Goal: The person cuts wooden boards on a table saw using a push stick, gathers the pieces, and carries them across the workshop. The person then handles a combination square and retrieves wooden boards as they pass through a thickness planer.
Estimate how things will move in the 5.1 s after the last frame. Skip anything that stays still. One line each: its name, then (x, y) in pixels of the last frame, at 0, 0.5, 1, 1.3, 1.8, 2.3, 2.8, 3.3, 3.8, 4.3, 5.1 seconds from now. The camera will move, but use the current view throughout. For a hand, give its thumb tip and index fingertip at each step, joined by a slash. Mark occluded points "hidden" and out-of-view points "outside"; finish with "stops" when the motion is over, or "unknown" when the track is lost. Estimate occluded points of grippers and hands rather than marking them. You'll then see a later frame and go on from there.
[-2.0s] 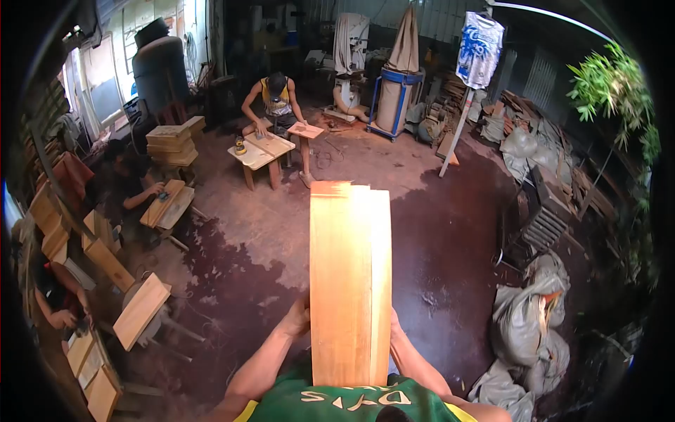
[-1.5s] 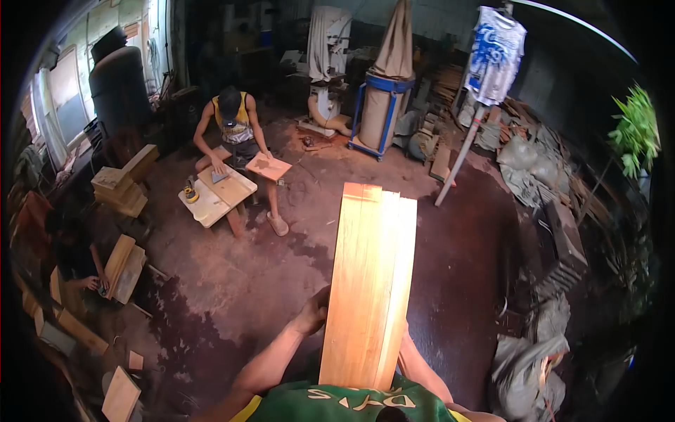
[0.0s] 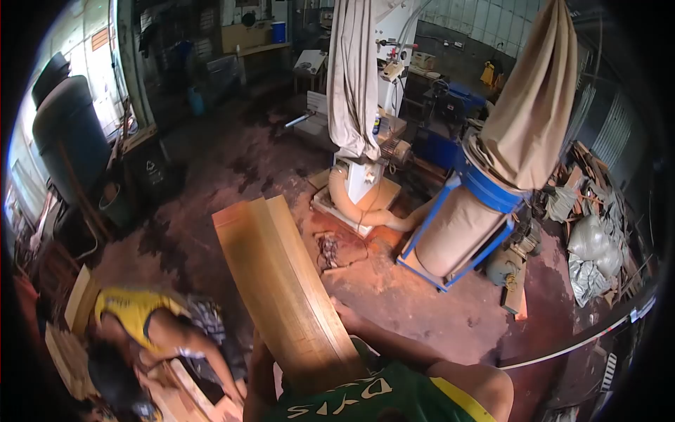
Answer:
stack of wooden boards: (285, 295) (232, 164) (227, 109) (242, 89) (294, 75) (337, 69) (388, 64) (431, 65) (452, 75) stops
left hand: (269, 317)/(276, 307) (218, 174)/(224, 176) (218, 118)/(221, 122) (231, 98)/(233, 101) (285, 76)/(288, 79) (330, 66)/(333, 70) (384, 58)/(386, 64) (429, 62)/(431, 68) (451, 71)/(452, 76) (454, 72)/(454, 78) (433, 62)/(435, 62)
right hand: (324, 296)/(309, 297) (255, 154)/(245, 163) (245, 98)/(238, 105) (255, 81)/(249, 86) (298, 70)/(297, 76) (341, 68)/(340, 71) (390, 65)/(390, 69) (432, 66)/(432, 69) (453, 76)/(453, 80) (454, 78)/(454, 81) (435, 69)/(439, 72)

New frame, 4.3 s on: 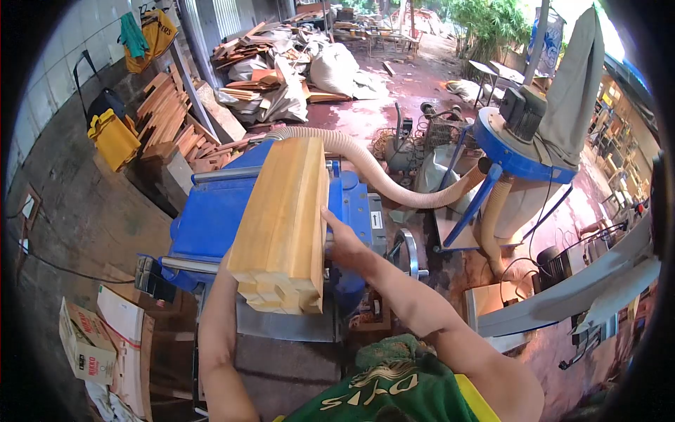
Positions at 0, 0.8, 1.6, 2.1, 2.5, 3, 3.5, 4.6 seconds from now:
left hand: (249, 214)/(267, 219) (205, 344)/(195, 330) outside outside outside (580, 405)/(582, 398) (626, 331)/(627, 325) (619, 205)/(617, 202)
right hand: (324, 209)/(307, 220) (431, 289)/(426, 266) (447, 415)/(449, 405) outside unknown

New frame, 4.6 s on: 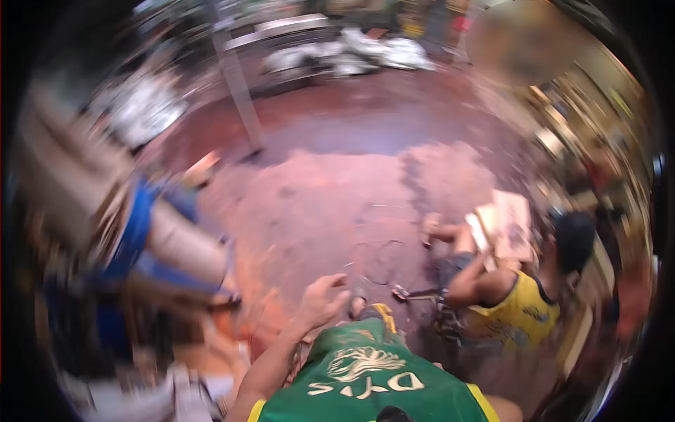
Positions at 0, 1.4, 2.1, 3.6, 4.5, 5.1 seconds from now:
left hand: (347, 293)/(344, 276) (427, 90)/(423, 92) (466, 63)/(463, 63) (478, 47)/(478, 48) (491, 30)/(491, 32) (497, 30)/(497, 31)
right hand: (421, 368)/(426, 365) (470, 145)/(470, 149) (492, 107)/(493, 109) (500, 61)/(500, 63) (495, 54)/(495, 55) (499, 43)/(499, 45)

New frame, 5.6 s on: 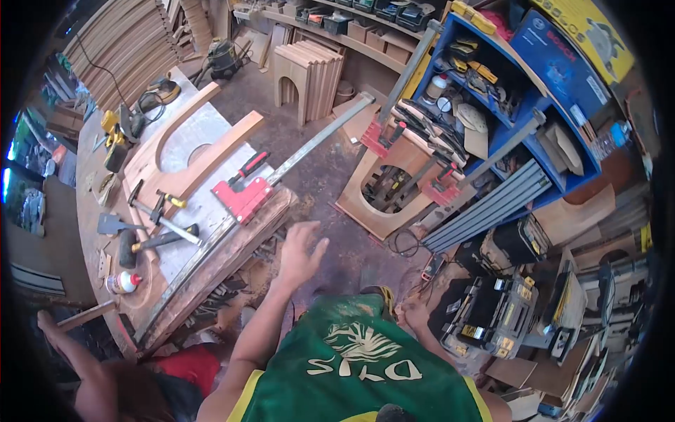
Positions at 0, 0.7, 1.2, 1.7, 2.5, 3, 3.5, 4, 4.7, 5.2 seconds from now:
combination square with yellow head: hidden hidden hidden hidden hidden (255, 73) (311, 221) (321, 269) (373, 339) outside
left hand: (323, 241)/(316, 224) (316, 147)/(303, 136) (303, 136)/(294, 141) (296, 149)/(294, 157) (293, 145)/(294, 154) (260, 113)/(238, 116) (356, 219)/(351, 222) (366, 247)/(352, 267) (411, 317)/(400, 326) outside
right hand: (403, 306)/(403, 303) (368, 70)/(366, 70) outside outside outside (272, 20)/(270, 18) (244, 239)/(216, 248) (356, 239)/(351, 237) (397, 316)/(392, 312) outside

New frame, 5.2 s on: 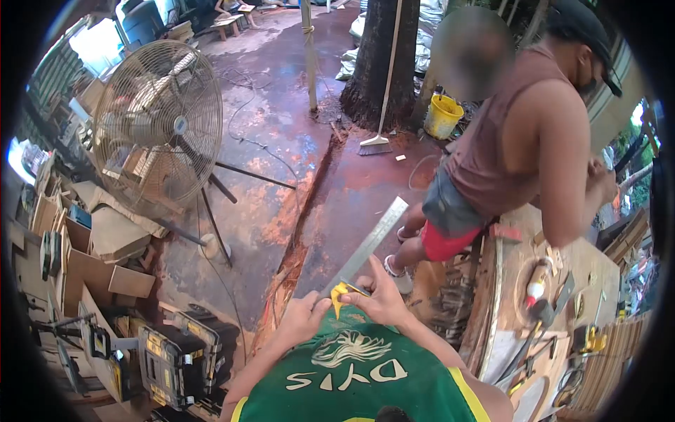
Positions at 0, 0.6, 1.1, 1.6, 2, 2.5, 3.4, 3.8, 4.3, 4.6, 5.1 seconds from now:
combination square with yellow head: (354, 269) (300, 95) (275, 48) (248, 25) (254, 9) (254, 2) outside (243, 0) outside outside outside
left hand: (326, 303)/(320, 308) (292, 108)/(293, 114) (273, 57)/(270, 65) (246, 29)/(246, 34) (252, 11)/(252, 13) (253, 4)/(251, 7) outside (242, 0)/(243, 1) outside outside outside
right hand: (344, 298)/(361, 256) (300, 100)/(306, 92) (277, 46)/(285, 36) (250, 23)/(253, 16) (255, 8)/(262, 4) outside outside outside outside outside outside

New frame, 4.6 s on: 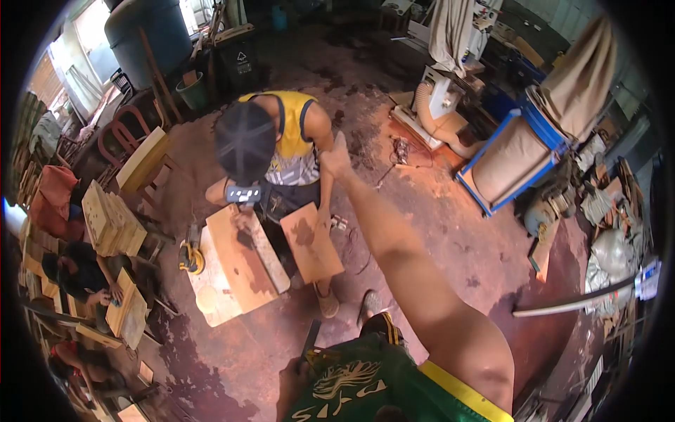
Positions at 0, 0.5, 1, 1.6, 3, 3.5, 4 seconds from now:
combination square with yellow head: (310, 346) (361, 235) (366, 90) (346, 36) (384, 8) (396, 4) (410, 4)
left hand: (307, 365)/(302, 363) (369, 243)/(363, 245) (364, 96)/(362, 102) (345, 39)/(345, 44) (381, 8)/(378, 8) (394, 3)/(392, 4) (409, 3)/(407, 5)
right hand: (323, 148)/(341, 131) (323, 130)/(323, 113) (373, 84)/(368, 84) (349, 33)/(349, 29) (382, 6)/(389, 9) (395, 2)/(398, 6) (409, 3)/(412, 6)

